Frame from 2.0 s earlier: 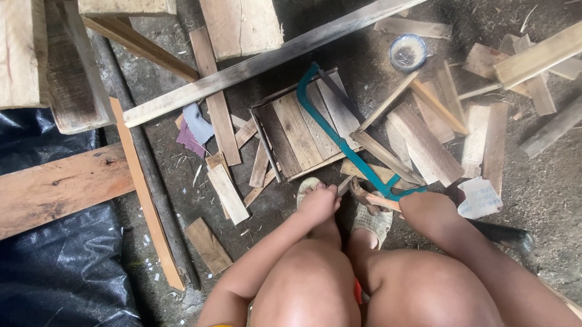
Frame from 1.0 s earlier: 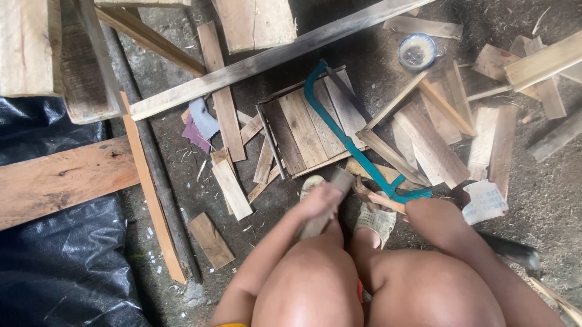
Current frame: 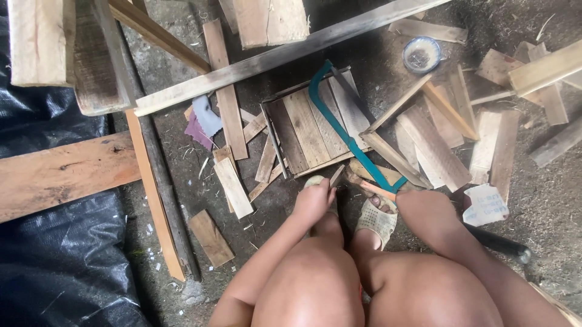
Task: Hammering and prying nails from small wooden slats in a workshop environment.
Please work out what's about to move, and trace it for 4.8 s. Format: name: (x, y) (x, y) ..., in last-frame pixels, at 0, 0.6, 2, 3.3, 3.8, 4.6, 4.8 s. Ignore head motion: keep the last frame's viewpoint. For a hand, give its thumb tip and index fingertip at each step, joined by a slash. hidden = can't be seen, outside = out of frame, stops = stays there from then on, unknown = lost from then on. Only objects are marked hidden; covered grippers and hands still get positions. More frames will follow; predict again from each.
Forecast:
claw hammer with wooden handle and black grip: (389, 195) (391, 198) (385, 207) (381, 208) (382, 210) (383, 215) (383, 205)
small brown wooden slat: (333, 181) (341, 184) (327, 189) (325, 191) (325, 194) (324, 198) (314, 183)
left hand: (333, 191)/(326, 190) (340, 196)/(327, 185) (328, 197)/(328, 198) (328, 197)/(321, 199) (331, 205)/(325, 210) (330, 210)/(327, 210) (325, 188)/(312, 184)
right hand: (413, 202)/(413, 214) (414, 205)/(416, 218) (395, 223)/(411, 225) (402, 214)/(401, 216) (400, 219)/(402, 223) (395, 218)/(392, 231) (390, 214)/(400, 214)

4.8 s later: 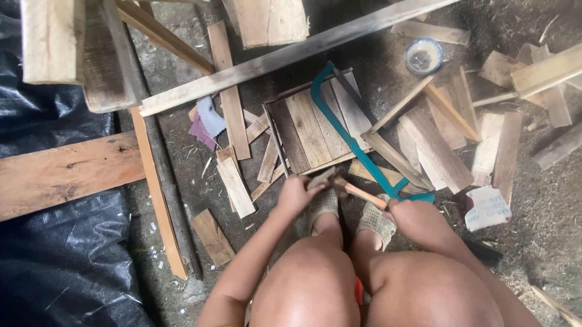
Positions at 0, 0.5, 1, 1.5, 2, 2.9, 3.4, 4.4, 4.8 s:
claw hammer with wooden handle and black grip: (382, 204) (368, 157) (367, 152) (369, 156) (368, 155) (354, 150) stops
small brown wooden slat: (315, 183) (308, 146) (303, 152) (299, 151) stops
left hand: (325, 188)/(313, 185) (319, 151)/(303, 158) (316, 139)/(303, 151) (318, 138)/(303, 143) (320, 134)/(311, 144) (318, 130)/(312, 143) (317, 129)/(312, 143) (322, 141)/(307, 148) (320, 139)/(310, 147)
right hand: (389, 213)/(399, 213) (369, 160)/(375, 167) (357, 153)/(359, 153) (363, 152)/(365, 158) (367, 150)/(368, 158) (367, 150)/(369, 157) (368, 151)/(372, 160) stops

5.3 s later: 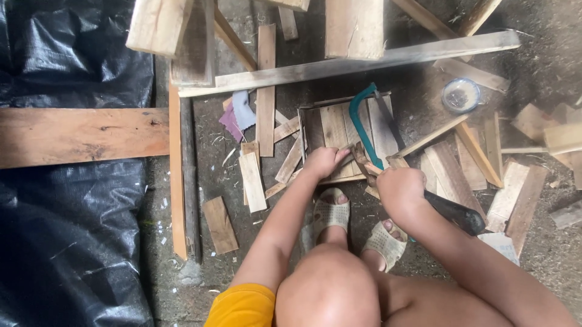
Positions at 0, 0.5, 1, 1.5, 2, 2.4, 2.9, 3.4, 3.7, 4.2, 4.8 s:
claw hammer with wooden handle and black grip: (378, 173) (379, 175) (384, 178) (383, 178) (385, 177) (384, 180) (385, 179) (384, 179) (384, 180) (382, 179) (408, 203)
small brown wooden slat: (322, 165) (321, 165) (323, 167) (324, 168) (325, 167) (325, 169) (326, 169) (326, 167) (326, 166) (326, 166) (348, 171)
left hand: (349, 149)/(338, 160) (349, 151)/(337, 161) (345, 163)/(334, 160) (345, 166)/(334, 162) (353, 163)/(339, 162) (353, 165)/(340, 166) (353, 168)/(350, 139) (352, 168)/(351, 138) (350, 169)/(349, 139) (350, 169)/(350, 139) (351, 172)/(345, 167)
right hand: (395, 180)/(394, 182) (397, 181)/(397, 187) (403, 183)/(403, 188) (402, 183)/(402, 187) (403, 183)/(402, 187) (403, 186)/(401, 192) (404, 183)/(403, 187) (404, 185)/(403, 187) (404, 188)/(404, 188) (402, 188)/(404, 187) (416, 220)/(429, 216)

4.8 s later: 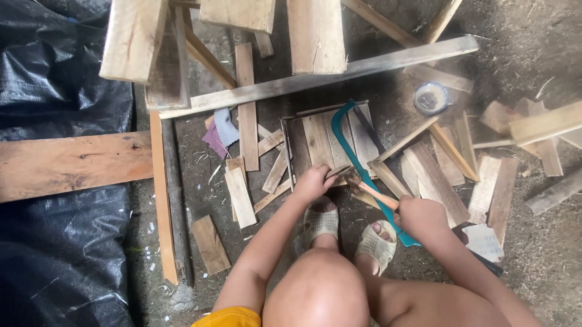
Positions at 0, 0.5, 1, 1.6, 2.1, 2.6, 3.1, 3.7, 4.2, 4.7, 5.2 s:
claw hammer with wooden handle and black grip: (391, 203) (392, 226) (404, 209) (396, 194) (384, 199) (380, 206) (377, 204) (378, 206) (379, 206) (381, 205) (377, 212)
small brown wooden slat: (332, 177) (342, 177) (320, 178) (329, 198) (321, 214) (315, 205) (312, 199) (308, 205) (309, 208) (309, 208) (298, 233)
left hand: (335, 177)/(329, 173) (340, 183)/(339, 164) (324, 181)/(316, 170) (329, 179)/(338, 193) (324, 175)/(335, 192) (325, 188)/(324, 203) (320, 204)/(313, 209) (307, 217)/(304, 216) (301, 221)/(301, 218) (302, 219)/(301, 216) (314, 221)/(310, 220)
right hand: (399, 219)/(411, 214) (393, 236)/(402, 243) (400, 224)/(415, 216) (387, 201)/(407, 198) (378, 207)/(395, 199) (377, 216)/(390, 206) (376, 218)/(386, 208) (382, 219)/(387, 209) (383, 216)/(387, 208) (380, 216)/(388, 207) (378, 225)/(386, 217)

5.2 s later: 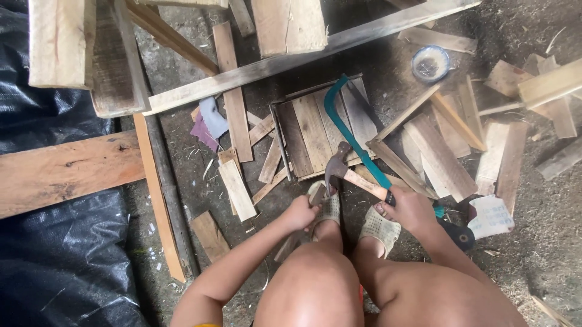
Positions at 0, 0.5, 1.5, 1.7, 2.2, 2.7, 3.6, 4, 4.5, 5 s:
claw hammer with wooden handle and black grip: (382, 193) (381, 197) (389, 191) (391, 190) (377, 202) (371, 202) (368, 186) (365, 184) (372, 181) (392, 177)
small brown wooden slat: (302, 223) (301, 216) (316, 196) (317, 196) (308, 206) (307, 200) (320, 201) (322, 195) (325, 189) (302, 176)
left hand: (317, 208)/(313, 207) (312, 211)/(309, 211) (309, 213)/(307, 209) (311, 212)/(305, 208) (315, 209)/(307, 216) (316, 203)/(311, 209) (313, 162)/(322, 179) (307, 157)/(319, 176) (303, 156)/(325, 167) (301, 141)/(306, 150)
right hand: (384, 207)/(393, 198) (384, 208)/(391, 200) (393, 204)/(394, 196) (395, 203)/(398, 196) (377, 207)/(387, 210) (374, 216)/(381, 203) (361, 199)/(376, 189) (357, 197)/(373, 186) (363, 193)/(376, 187) (382, 190)/(396, 185)

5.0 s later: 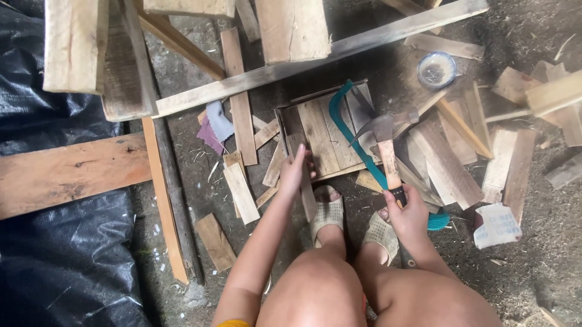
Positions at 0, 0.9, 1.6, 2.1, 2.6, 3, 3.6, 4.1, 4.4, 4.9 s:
claw hammer with wooden handle and black grip: (394, 182) (420, 182) (415, 187) (419, 196) (431, 200) (460, 211) (492, 221) (484, 223) stops
small brown wooden slat: (304, 180) (309, 132) (309, 132) (309, 132) (309, 132) (296, 143) (315, 174) (309, 154) (309, 153) (300, 155)
left hand: (303, 145)/(308, 153) (342, 143)/(338, 140) (339, 140)/(335, 138) (438, 60)/(428, 58) (303, 110)/(299, 118) (311, 151)/(283, 136) (316, 175)/(307, 165) (324, 168)/(313, 149) (303, 144)/(310, 149) (291, 143)/(303, 144)
right hand: (384, 194)/(398, 189) (411, 192)/(423, 190) (408, 198)/(414, 196) (414, 208)/(417, 206) (424, 212)/(427, 207) (449, 218)/(454, 222) (478, 227)/(486, 239) (472, 228)/(478, 241) stops

